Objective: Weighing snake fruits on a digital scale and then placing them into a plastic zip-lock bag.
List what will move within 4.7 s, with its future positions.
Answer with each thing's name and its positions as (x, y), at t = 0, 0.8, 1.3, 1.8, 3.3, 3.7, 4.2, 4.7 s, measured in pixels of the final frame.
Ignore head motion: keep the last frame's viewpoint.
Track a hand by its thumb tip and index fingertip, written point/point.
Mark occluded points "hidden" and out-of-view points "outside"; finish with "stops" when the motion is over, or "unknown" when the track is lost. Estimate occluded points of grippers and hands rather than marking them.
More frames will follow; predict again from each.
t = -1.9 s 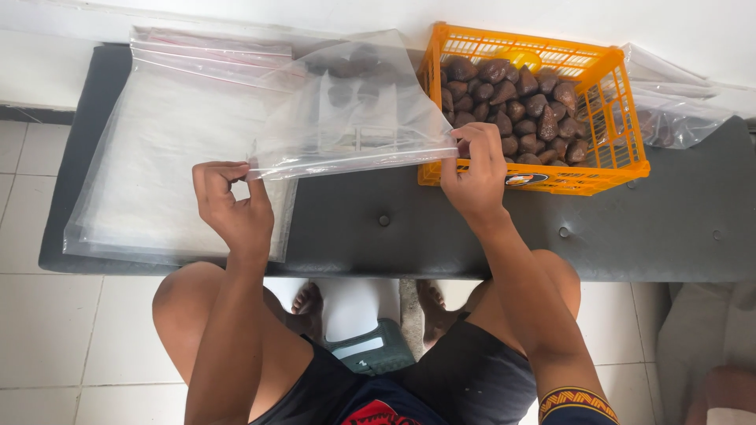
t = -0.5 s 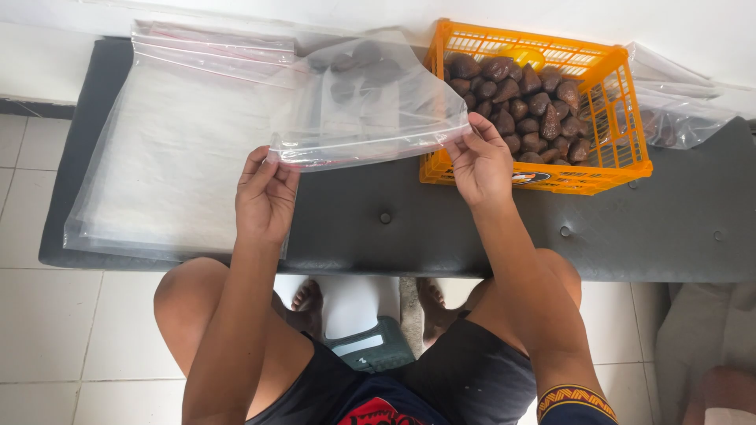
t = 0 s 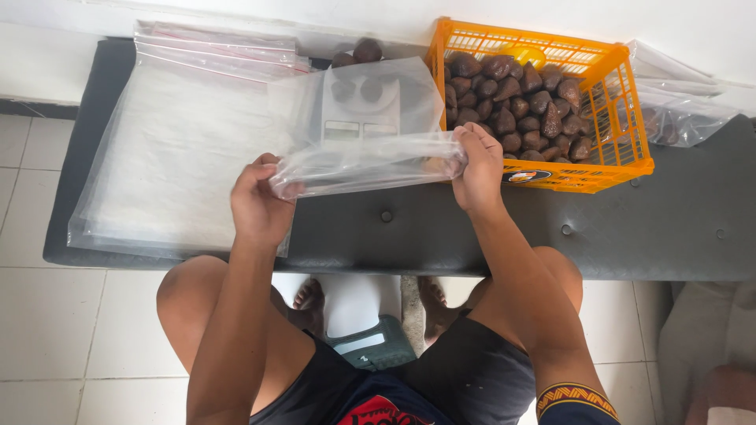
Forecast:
clear zip-lock bag: (360, 132) (357, 112) (352, 117) (357, 113) (386, 120) (369, 128) (354, 142) (372, 163)
left hand: (276, 168)/(276, 175) (269, 158)/(256, 144) (248, 157)/(241, 136) (263, 160)/(255, 147) (306, 174)/(299, 153) (283, 163)/(283, 149) (259, 161)/(251, 151) (290, 171)/(281, 182)
right hand: (457, 130)/(453, 146) (459, 132)/(456, 123) (441, 153)/(451, 128) (454, 131)/(459, 116) (472, 124)/(481, 114) (456, 130)/(464, 120) (451, 136)/(446, 122) (453, 139)/(448, 134)

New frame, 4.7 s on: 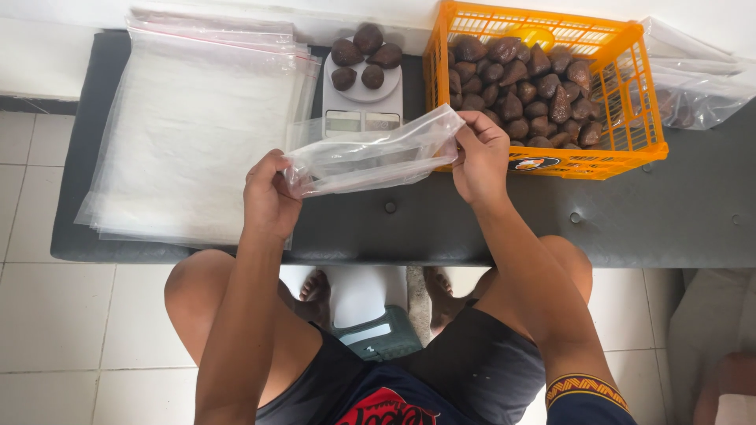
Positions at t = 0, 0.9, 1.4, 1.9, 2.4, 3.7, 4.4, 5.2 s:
clear zip-lock bag: (372, 153) (379, 136) (371, 139) (380, 149) (387, 153) (380, 126) (378, 158) (372, 122)
left hand: (289, 163)/(280, 174) (286, 151)/(278, 136) (272, 153)/(271, 137) (294, 165)/(288, 161) (304, 166)/(300, 163) (284, 152)/(280, 140) (275, 173)/(267, 185) (284, 153)/(272, 133)
right hand: (455, 127)/(450, 122) (485, 135)/(483, 121) (472, 137)/(475, 118) (473, 134)/(472, 124) (472, 135)/(465, 139) (476, 132)/(482, 115) (479, 145)/(477, 148) (470, 132)/(476, 119)

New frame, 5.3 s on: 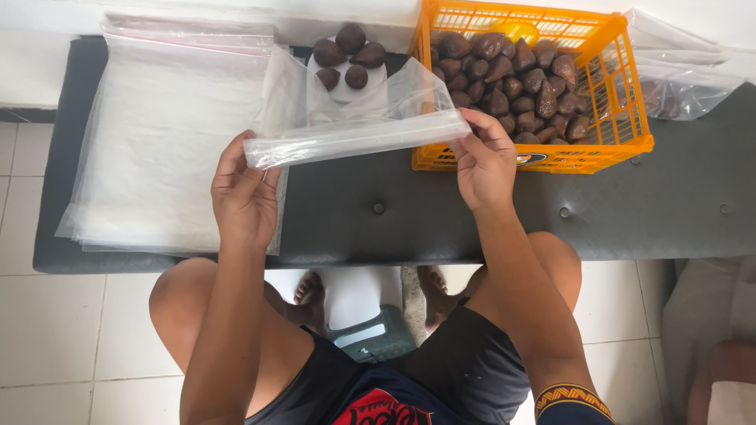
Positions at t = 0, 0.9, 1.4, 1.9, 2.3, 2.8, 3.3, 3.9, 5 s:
clear zip-lock bag: (354, 124) (358, 160) (357, 119) (358, 101) (368, 145) (353, 152) (367, 153) (364, 164) (361, 137)
left hand: (261, 160)/(249, 135) (244, 182)/(245, 189) (258, 155)/(248, 139) (261, 157)/(251, 132) (280, 165)/(280, 165) (263, 164)/(265, 167) (278, 156)/(285, 155) (267, 163)/(270, 165) (258, 160)/(253, 153)
right hand: (461, 133)/(464, 116) (464, 141)/(456, 146) (457, 132)/(461, 118) (464, 132)/(467, 112) (457, 132)/(452, 122) (442, 136)/(433, 135) (456, 136)/(450, 131) (460, 141)/(456, 150) (471, 143)/(458, 129)

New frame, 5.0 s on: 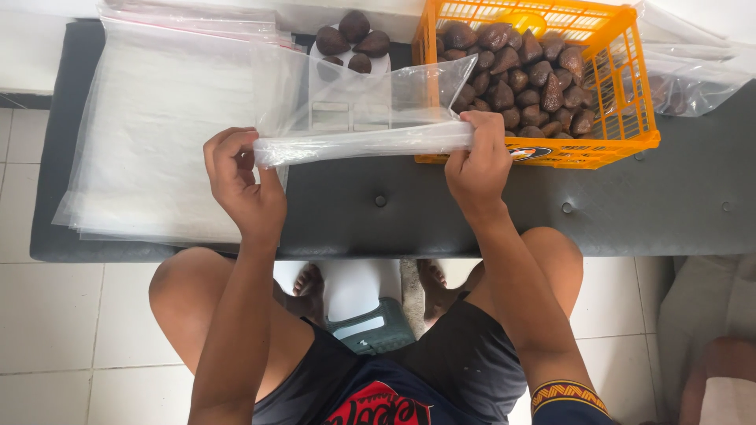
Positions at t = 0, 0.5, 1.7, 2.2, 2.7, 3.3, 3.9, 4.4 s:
clear zip-lock bag: (364, 124) (366, 126) (382, 181) (372, 197) (366, 205) (349, 190) (356, 190) (343, 193)
left hand: (259, 146)/(253, 138) (271, 151)/(259, 138) (339, 181)/(339, 159) (356, 206)/(350, 186) (378, 232)/(341, 191) (341, 204)/(341, 181) (335, 169)/(332, 172) (301, 148)/(304, 150)
right hand: (476, 133)/(463, 117) (467, 130)/(461, 122) (422, 157)/(415, 151) (407, 172)/(404, 154) (390, 239)/(383, 177) (368, 203)/(362, 176) (383, 163)/(395, 173) (351, 81)/(359, 49)

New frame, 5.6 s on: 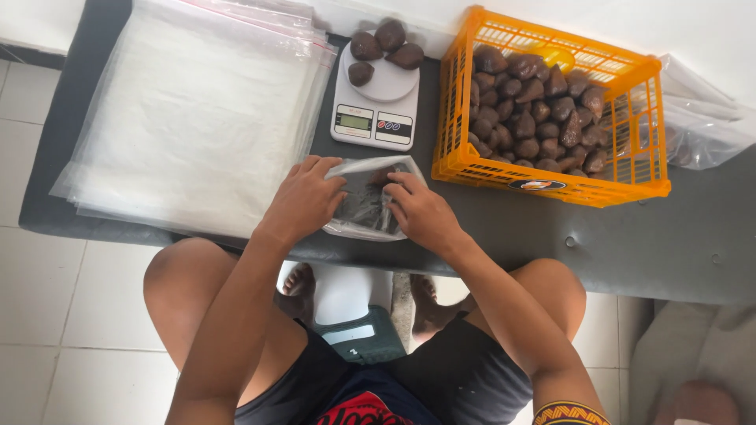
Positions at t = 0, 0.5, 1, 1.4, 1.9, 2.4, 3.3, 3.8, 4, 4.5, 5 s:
brown snake fruit: (360, 73) (360, 73) (359, 74) (359, 101) (381, 206) (376, 192) stops
brown snake fruit: (406, 56) (406, 56) (406, 56) (406, 56) (406, 56) (406, 56) (401, 58) (386, 83) (383, 127) (402, 200) (393, 208)
left hand: (342, 193)/(341, 185) (340, 189)/(342, 175) (331, 176)/(332, 162) (329, 175)/(332, 164) (327, 186)/(338, 185) (324, 186)/(339, 184) (329, 161)/(321, 163) (327, 160)/(322, 156) (335, 156)/(333, 146) (389, 200)/(387, 182) (390, 203)/(383, 192)
right hand: (391, 203)/(388, 188) (390, 178)/(388, 167) (352, 95)/(356, 58) (355, 114)/(353, 95) (386, 210)/(389, 200) (384, 199)/(391, 191) (414, 80)/(413, 39) (390, 101)/(393, 74) (392, 141)/(385, 118) (419, 208)/(403, 187) (410, 217)/(395, 196)

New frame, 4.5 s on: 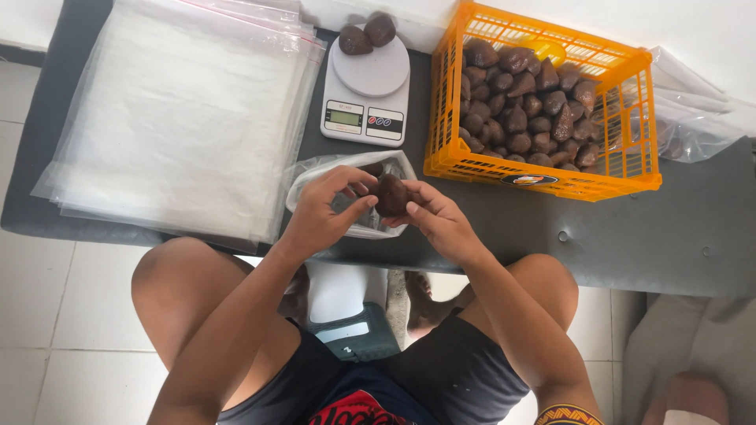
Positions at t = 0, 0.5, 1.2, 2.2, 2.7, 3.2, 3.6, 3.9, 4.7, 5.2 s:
brown snake fruit: (391, 196) (382, 204) (377, 194) (362, 207) (358, 213) stops
brown snake fruit: (354, 40) (354, 40) (354, 40) (354, 40) (354, 40) (347, 43) (344, 53) (341, 84) (381, 182) (348, 194)
left hand: (377, 197)/(375, 178) (378, 199)/(371, 189) (383, 212)/(375, 184) (356, 219)/(355, 199) (314, 150)/(304, 177) (269, 117)/(260, 91) (273, 121)/(269, 100) (298, 130)/(295, 115) (370, 195)/(361, 170) (344, 214)/(354, 183)
right hand: (409, 204)/(392, 183) (400, 213)/(385, 193) (406, 205)/(405, 187) (444, 189)/(441, 176) (421, 129)/(415, 151) (362, 58)/(345, 22) (350, 66)/(344, 47) (340, 69)/(341, 63) (391, 196)/(386, 183) (416, 204)/(406, 187)

